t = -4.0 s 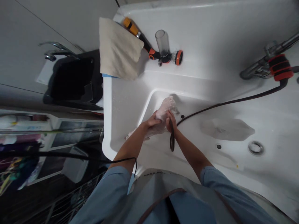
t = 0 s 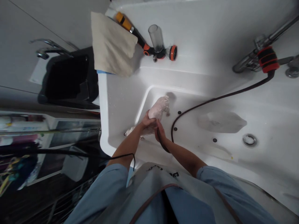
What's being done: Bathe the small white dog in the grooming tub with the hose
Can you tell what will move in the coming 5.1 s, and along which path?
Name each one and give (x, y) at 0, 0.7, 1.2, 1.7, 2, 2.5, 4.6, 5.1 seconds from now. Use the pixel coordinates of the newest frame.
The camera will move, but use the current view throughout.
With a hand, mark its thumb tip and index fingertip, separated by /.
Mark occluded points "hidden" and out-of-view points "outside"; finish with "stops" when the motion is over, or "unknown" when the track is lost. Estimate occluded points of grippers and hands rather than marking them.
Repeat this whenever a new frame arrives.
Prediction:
small wet white dog: (155, 112) (159, 114) (158, 113) (159, 113) (160, 113) (159, 114) (158, 113) (153, 119)
left hand: (156, 120)/(150, 109) (161, 122)/(154, 109) (160, 122)/(153, 109) (161, 121)/(154, 109) (161, 122)/(154, 109) (161, 122)/(154, 109) (158, 121)/(153, 112) (163, 133)/(162, 127)
right hand: (155, 125)/(155, 120) (164, 120)/(163, 119) (182, 117)/(177, 122) (170, 123)/(171, 124) (163, 121)/(162, 122) (165, 123)/(164, 123) (156, 132)/(156, 130) (158, 128)/(156, 125)

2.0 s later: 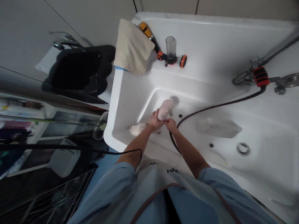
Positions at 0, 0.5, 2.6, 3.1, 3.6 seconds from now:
small wet white dog: (163, 113) (162, 114) (161, 113) (156, 118) (156, 118)
left hand: (163, 122)/(158, 109) (163, 121)/(157, 109) (161, 120)/(157, 111) (164, 132)/(163, 127) (159, 130)/(159, 132)
right hand: (165, 121)/(163, 122) (167, 123)/(165, 123) (158, 130)/(158, 128) (160, 126)/(159, 124) (166, 135)/(167, 133)

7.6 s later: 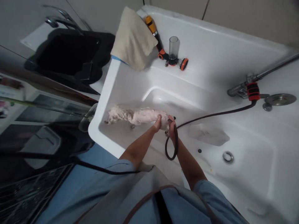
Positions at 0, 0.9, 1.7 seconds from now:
right hand: (170, 119)/(165, 117) (173, 123)/(167, 121) (155, 127)/(157, 125)

